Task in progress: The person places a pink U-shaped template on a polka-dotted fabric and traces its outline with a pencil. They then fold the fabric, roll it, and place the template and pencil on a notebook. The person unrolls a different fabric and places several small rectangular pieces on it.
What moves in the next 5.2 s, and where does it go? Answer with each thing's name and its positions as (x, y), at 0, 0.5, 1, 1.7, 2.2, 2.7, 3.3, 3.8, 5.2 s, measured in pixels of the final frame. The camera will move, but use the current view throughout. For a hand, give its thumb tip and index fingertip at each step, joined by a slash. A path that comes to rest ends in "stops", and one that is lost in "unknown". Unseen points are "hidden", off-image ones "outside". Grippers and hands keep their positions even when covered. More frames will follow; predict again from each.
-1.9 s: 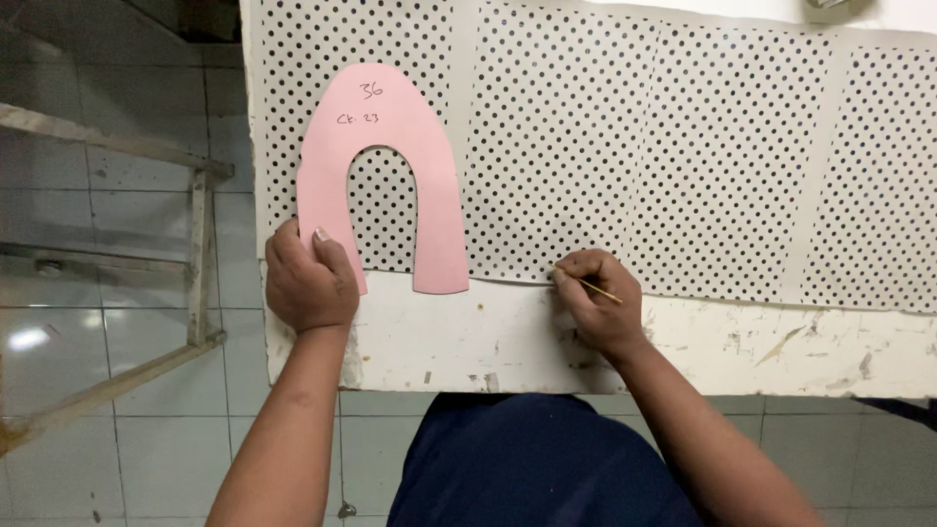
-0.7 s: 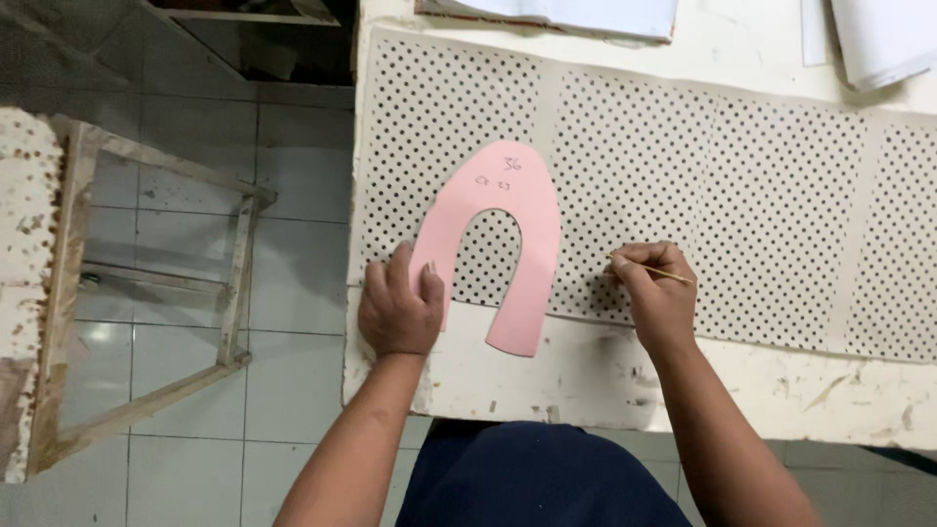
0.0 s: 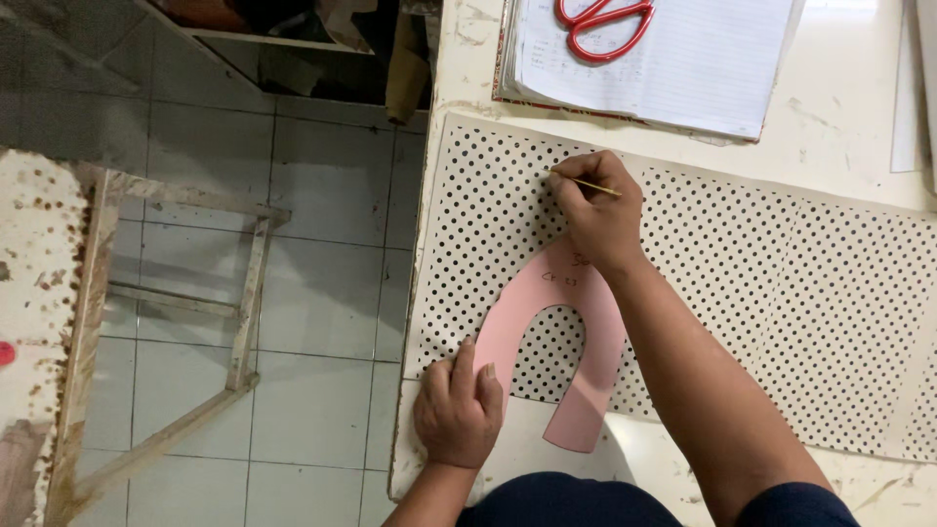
pink U-shaped template: (561, 288) (561, 292) (562, 284) (618, 305) (827, 354) (867, 365) (892, 387) (892, 384) outside
polka-dotted fabric with white backing: (776, 315) (776, 315) (776, 315) (776, 315) (820, 314) (860, 326) (905, 343) (899, 336) (812, 327)
thin yellow pencil: (590, 184) (588, 187) (672, 227) (690, 360) (857, 430) (876, 443) hidden hidden outside
left hand: (486, 368)/(467, 341) (488, 369)/(467, 344) (483, 363)/(465, 336) (523, 380)/(514, 374) (439, 314)/(388, 297) (482, 315)/(473, 304) (580, 362)/(597, 346) (537, 338)/(552, 329) (435, 353)/(442, 342)
right hand: (558, 176)/(567, 172) (555, 177)/(566, 178) (665, 216)/(637, 227) (680, 363)/(662, 367) (843, 421)/(822, 414) (866, 425)/(849, 424) (874, 446)/(862, 440) (874, 442)/(858, 437) (932, 73)/(925, 56)

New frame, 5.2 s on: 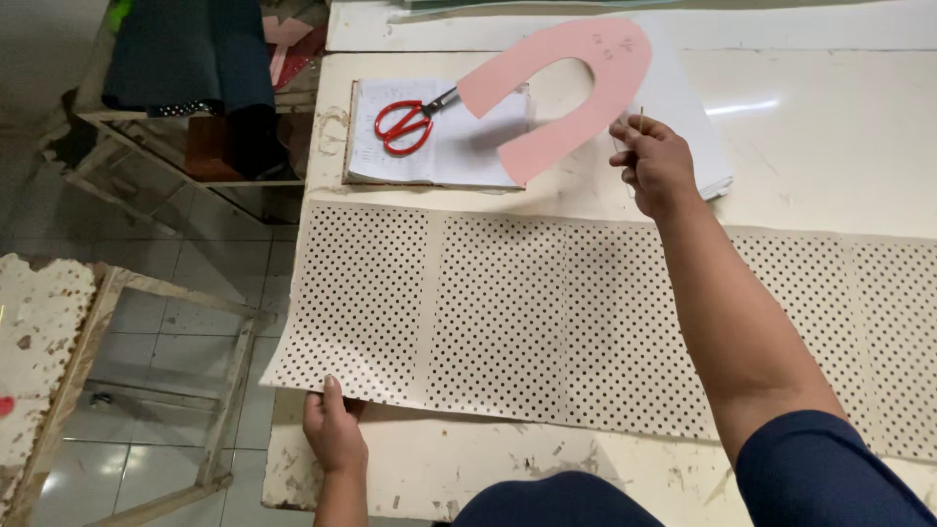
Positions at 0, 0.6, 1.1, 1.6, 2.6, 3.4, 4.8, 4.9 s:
pink U-shaped template: (600, 51) (543, 71) stops
polka-dotted fabric with white backing: (615, 322) (627, 325) (614, 311) (624, 322) (664, 343) (666, 358) (713, 408) (737, 415)
thin yellow pencil: (641, 129) (719, 147) (591, 250) (466, 350) (491, 399) (542, 388) hidden hidden
short folded white fabric bundle: (685, 117) (668, 123) (445, 218) (431, 299) (416, 415) hidden hidden hidden
left hand: (326, 380)/(338, 375) (342, 383)/(343, 375) (340, 368)/(346, 360) (377, 374)/(391, 374) (396, 371)/(382, 348) (446, 389)/(422, 337) (544, 447)/(541, 396) (563, 430)/(564, 394)
right hand: (629, 134)/(628, 126) (678, 169)/(697, 164) (496, 306)/(488, 283) (445, 353)/(462, 354) (476, 416)/(475, 385) (521, 397)/(520, 380) (651, 410)/(654, 392) (658, 408)/(655, 393)

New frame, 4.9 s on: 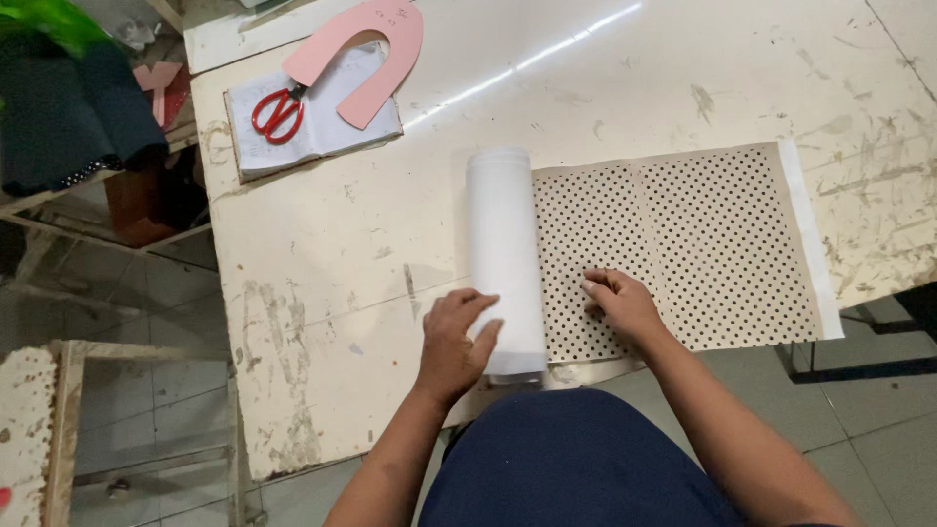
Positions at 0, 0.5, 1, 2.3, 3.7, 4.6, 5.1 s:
polka-dotted fabric with white backing: (644, 261) (678, 250) (697, 250) (459, 242) (303, 228) (182, 102) (171, 105)
thin yellow pencil: hidden hidden hidden hidden (446, 226) (500, 287) (469, 272)
left hand: (499, 326)/(491, 296) (580, 315)/(556, 283) (606, 280)/(583, 264) (474, 295)/(469, 268) (311, 282)/(294, 265) (199, 148)/(191, 136) (285, 39)/(266, 34)
right hand: (587, 285)/(586, 277) (607, 295)/(621, 276) (645, 297)/(648, 280) (472, 299)/(466, 278) (423, 238)/(442, 215) (488, 279)/(505, 259) (462, 269)/(472, 246)

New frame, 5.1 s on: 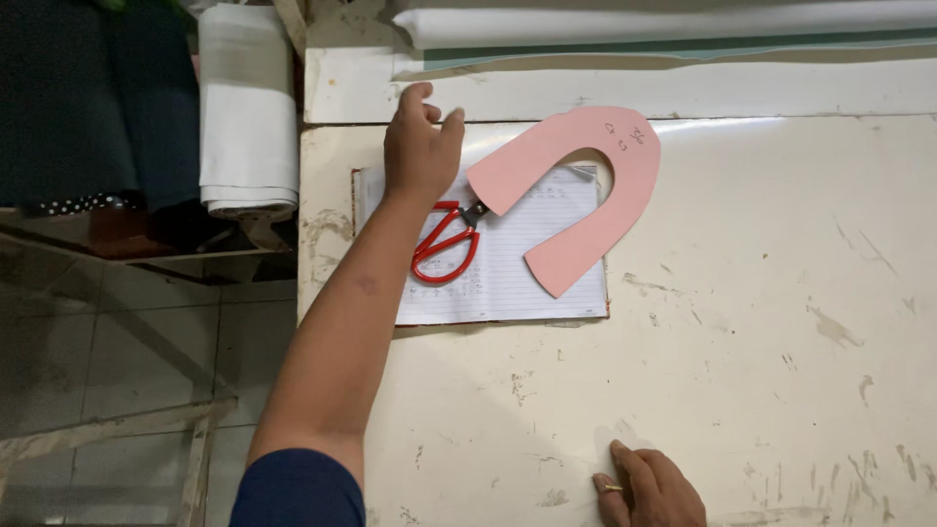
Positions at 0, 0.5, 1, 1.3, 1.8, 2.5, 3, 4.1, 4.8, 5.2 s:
long green fabric roll with white backing: (703, 25) (674, 43) (836, 187) (803, 389) outside (753, 505) (782, 494) (769, 445) (689, 390) (698, 398)
left hand: (456, 110)/(423, 86) (468, 13)/(442, 15) (602, 307)/(591, 278) outside/(385, 497) outside outside outside outside/(645, 520) outside outside
right hand: (603, 477)/(619, 447) (594, 487)/(611, 458) (814, 343)/(761, 331) outside/(881, 329) outside/(865, 511) outside outside (928, 476)/outside (888, 335)/(897, 289) (890, 336)/(895, 313)

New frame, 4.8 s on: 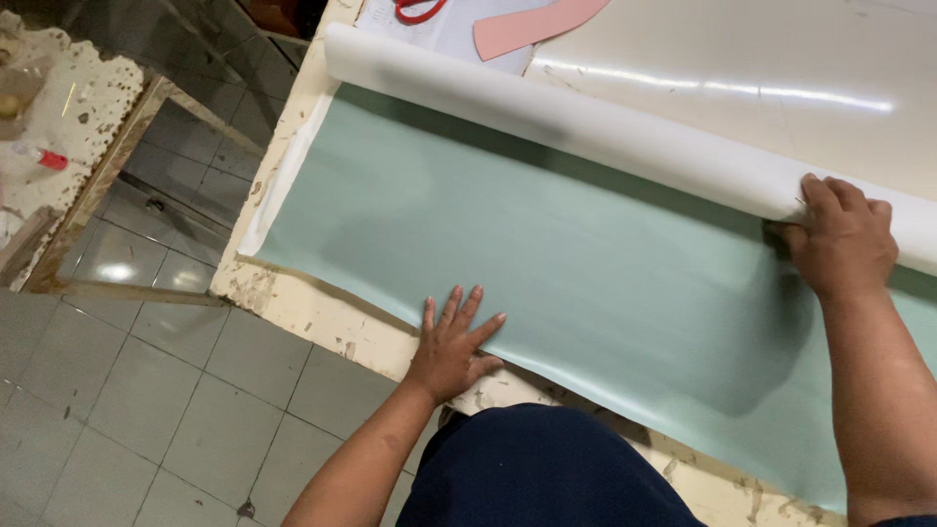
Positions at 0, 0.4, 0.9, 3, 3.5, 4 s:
pink U-shaped template: (534, 25) (534, 25) (534, 25) (216, 0) outside outside
left hand: (494, 362)/(497, 315) (470, 362)/(487, 349) (459, 254)/(458, 237) (346, 184)/(348, 183) (38, 258)/(23, 269) (250, 153)/(249, 143)
right hand: (783, 227)/(806, 179) (793, 239)/(803, 212) (756, 220)/(758, 190) unknown

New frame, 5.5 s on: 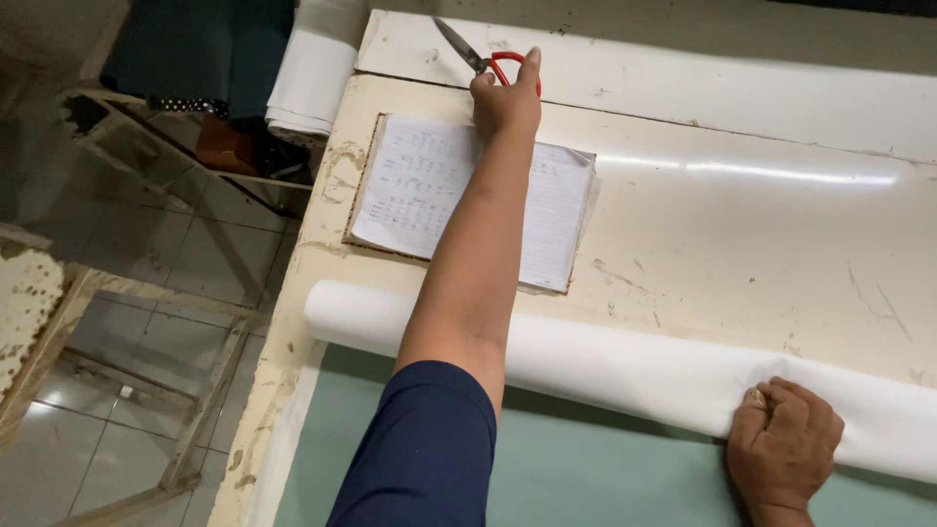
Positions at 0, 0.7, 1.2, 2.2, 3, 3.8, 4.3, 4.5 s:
long green fabric roll with white backing: (630, 425) (622, 423) (633, 426) (617, 433) stops
open lined notebook: (473, 203) (470, 201) (529, 210) stops
left hand: (542, 46)/(488, 74) (459, 167)/(415, 129) (451, 257)/(414, 208) (494, 290)/(467, 263) (488, 287)/(448, 252) (488, 288)/(472, 248) (489, 288)/(477, 248) (488, 287)/(483, 247)
right hand: (756, 398)/(759, 404) (758, 396)/(762, 404) (766, 394)/(769, 401) (779, 402)/(778, 403) (780, 402)/(778, 401) (776, 402)/(775, 401) stops

